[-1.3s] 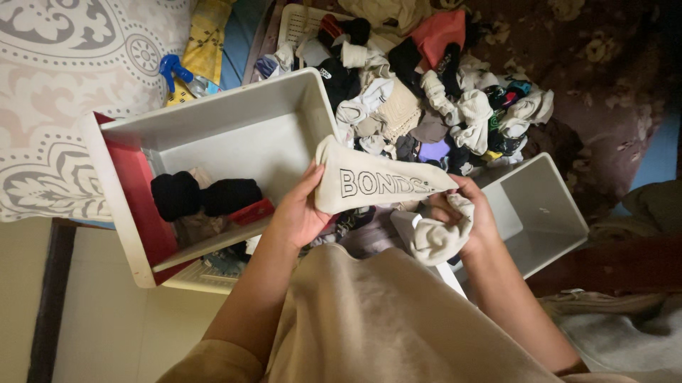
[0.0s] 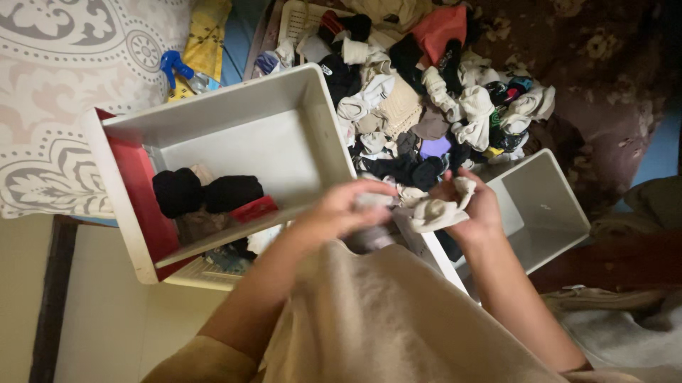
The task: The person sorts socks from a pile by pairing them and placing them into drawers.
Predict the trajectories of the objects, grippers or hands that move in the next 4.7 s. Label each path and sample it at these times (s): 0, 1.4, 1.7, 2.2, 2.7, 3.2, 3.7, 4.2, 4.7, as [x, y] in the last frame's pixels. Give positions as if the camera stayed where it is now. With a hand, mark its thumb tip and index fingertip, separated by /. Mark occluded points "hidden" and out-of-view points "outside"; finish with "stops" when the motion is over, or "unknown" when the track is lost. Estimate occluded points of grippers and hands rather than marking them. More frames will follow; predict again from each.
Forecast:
off-white BONDS socks: [432, 207] [380, 201] [374, 205] stops
dark rolled sock: hidden [420, 173] [420, 173] [434, 158] [373, 173] hidden hidden hidden hidden
cream cloth garment: hidden [409, 179] [409, 179] [409, 179] [403, 191] [398, 200] [429, 172] [404, 183] [406, 189]
left hand: [377, 218]/[386, 201] [370, 235]/[367, 227] [347, 264]/[343, 264] [377, 219]/[376, 216] [385, 234]/[382, 237] [370, 228]/[370, 229] [406, 218]/[403, 216] [401, 191]/[399, 177] [384, 208]/[377, 195]
right hand: [459, 169]/[451, 177] [431, 201]/[428, 204] [416, 188]/[413, 180] [447, 150]/[449, 142] [375, 172]/[368, 166] [403, 200]/[406, 200] [469, 171]/[450, 165] [445, 158]/[411, 160] [448, 159]/[437, 156]

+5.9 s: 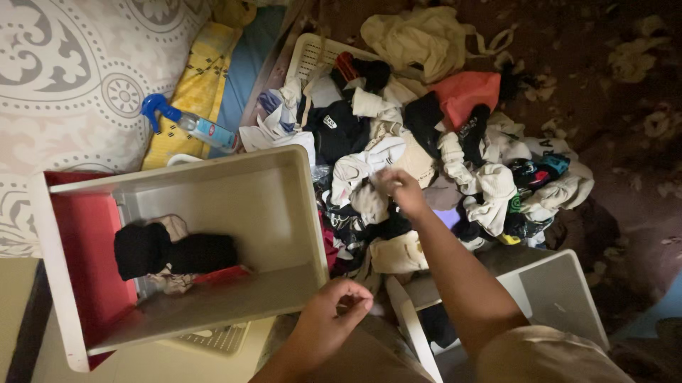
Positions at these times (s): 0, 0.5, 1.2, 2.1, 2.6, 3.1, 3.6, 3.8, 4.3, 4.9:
grey drawer with red front: [186, 250] [186, 250] [186, 250] [186, 250] [188, 222] [165, 226] [203, 231] [206, 240] [202, 261] [202, 261]
small beige sock: [369, 200] [375, 200] [384, 199] stops
white socks with black markings: [362, 164] [366, 162] [422, 297] outside [203, 318] [217, 288] [190, 342] hidden hidden hidden
long white socks: [491, 197] [491, 197] [491, 197] [491, 197] [491, 197] [491, 197] [491, 197] [491, 197] [491, 197] [482, 211]
left hand: [368, 304]/[366, 299] [365, 288]/[365, 282] [378, 280]/[386, 243] [290, 340]/[298, 326] [212, 312]/[220, 311] [236, 274]/[231, 268] [231, 322]/[229, 291] [232, 301]/[232, 276] [282, 320]/[284, 322] [358, 327]/[362, 320]
right hand: [383, 183]/[379, 176] [379, 178]/[375, 167] [424, 270]/[442, 241] [344, 233]/[366, 208] [346, 223]/[348, 218] [340, 228]/[339, 219] [346, 257]/[347, 258] [335, 272]/[332, 264] [380, 258]/[384, 240] [480, 229]/[489, 223]

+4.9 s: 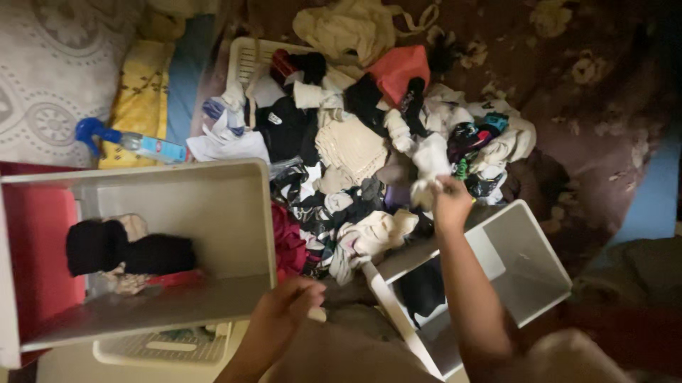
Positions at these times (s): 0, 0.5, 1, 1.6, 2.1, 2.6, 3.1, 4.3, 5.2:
long white socks: [429, 168] [358, 271] [348, 259] [359, 299] [381, 296] [364, 294] [350, 290] hidden [325, 236]
teal, purple and green patterned socks: [474, 138] [474, 138] [474, 138] [474, 138] [474, 138] [474, 138] [474, 138] [322, 266] [194, 290]
left hand: [313, 292]/[319, 287] [341, 272]/[340, 248] [275, 241]/[295, 226] [281, 315]/[296, 269] [345, 282]/[361, 275] [339, 292]/[339, 284] [344, 286]/[339, 271] [287, 239]/[309, 231] [194, 263]/[186, 258]
right hand: [434, 188]/[441, 180] [372, 275]/[379, 269] [412, 268]/[404, 267] [435, 265]/[439, 254] [423, 352]/[416, 331] [381, 322]/[372, 286] [348, 312]/[348, 304] [365, 321]/[383, 305] [264, 283]/[266, 285]

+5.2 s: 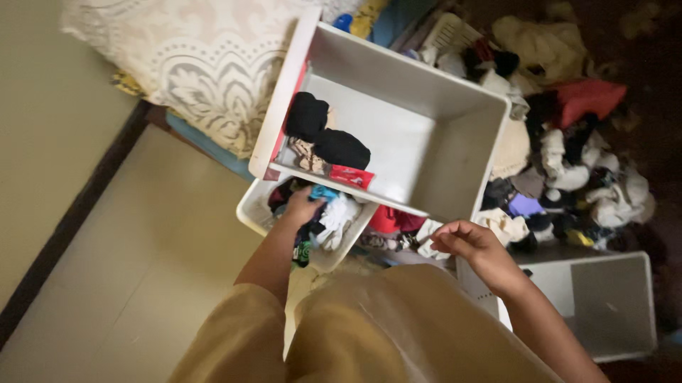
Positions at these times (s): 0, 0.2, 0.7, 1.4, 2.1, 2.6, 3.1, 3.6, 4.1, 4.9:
teal, purple and green patterned socks: [311, 218] [309, 223] [307, 203] [286, 213] stops
black and yellow patterned socks: [670, 275] [670, 275] [670, 275] [670, 275] outside [678, 292] [513, 264] [322, 240] [310, 211] [330, 230]
left hand: [325, 196]/[315, 188] [320, 182]/[307, 172] [300, 213]/[301, 204] [410, 274]/[402, 272] [545, 269]/[543, 260] [523, 269]/[515, 249] [472, 258]/[489, 218] [327, 213]/[300, 203] [321, 217]/[310, 204] [476, 257]/[468, 260]
right hand: [448, 238]/[441, 241] [461, 260]/[454, 262] [449, 290]/[445, 293] [541, 287]/[542, 277] [674, 292]/[667, 283] outside [510, 260]/[527, 228] [447, 255]/[439, 246] [455, 319]/[451, 312] [553, 211]/[581, 196]

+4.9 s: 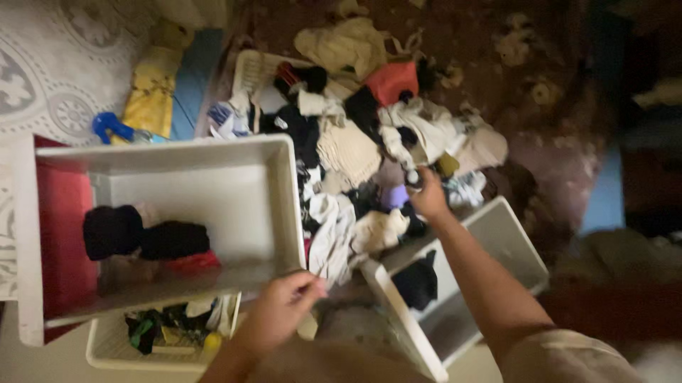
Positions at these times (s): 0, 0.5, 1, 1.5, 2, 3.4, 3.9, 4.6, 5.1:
long white socks: [419, 133] [410, 204] [365, 250] [360, 290] [444, 281] [402, 276] [364, 268] [328, 255] [328, 255]
white ribbed bundled socks: hidden [434, 157] [434, 157] [434, 157] [434, 157] [434, 157] [434, 157] [419, 158] [376, 255]
left hand: [321, 289]/[322, 291] [353, 252]/[354, 241] [346, 236]/[350, 219] [317, 248]/[321, 238] [279, 241]/[294, 232] [368, 231]/[373, 231] [363, 236]/[347, 225] [354, 258]/[353, 253] [371, 226]/[372, 220]
right hand: [406, 186]/[418, 163] [430, 199]/[433, 185] [388, 283]/[401, 237] [383, 296]/[388, 292] [444, 249]/[433, 239] [421, 305]/[395, 309] [365, 309]/[354, 298] [416, 162]/[433, 155] [391, 247]/[387, 240]

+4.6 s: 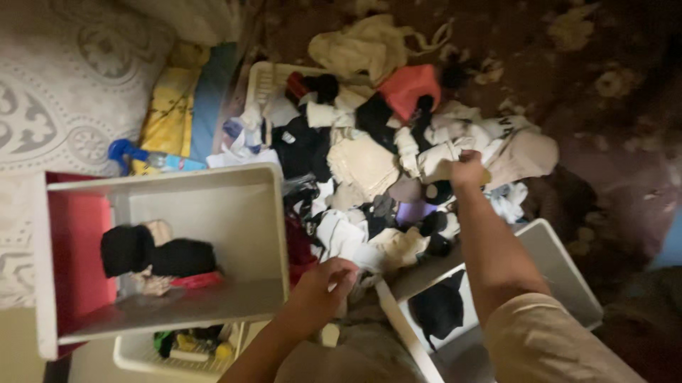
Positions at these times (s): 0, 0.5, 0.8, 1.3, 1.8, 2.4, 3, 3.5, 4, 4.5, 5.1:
grey drawer with red front: [165, 253] [165, 253] [165, 253] [165, 253] [165, 253] [165, 253] [165, 253] [165, 253] [165, 253] [165, 253] [141, 213]
white ribbed bundled socks: [440, 160] [333, 319] [235, 365] outside [181, 327] hidden hidden hidden hidden hidden hidden
white and pale blue socks: [507, 201] [507, 201] [507, 201] [507, 201] [507, 201] [507, 201] [515, 204] [510, 207] [507, 202] [512, 196] [507, 183]
left hand: [355, 276]/[356, 269] [368, 249]/[374, 239] [300, 236]/[317, 226] [260, 287]/[275, 255] [242, 305]/[220, 287] [250, 297]/[241, 288] [301, 336]/[305, 342] [324, 333]/[328, 329] [310, 334]/[315, 330] [245, 352]/[255, 380] [221, 272]/[205, 262]
right hand: [443, 159]/[464, 151] [393, 269]/[389, 262] [353, 329]/[349, 322] [296, 328]/[300, 316] [315, 314]/[308, 302] [401, 339]/[397, 332] [490, 199]/[492, 198] [490, 225]/[501, 224] [508, 208]/[517, 204] [513, 212]/[518, 204] [514, 205]/[512, 186]

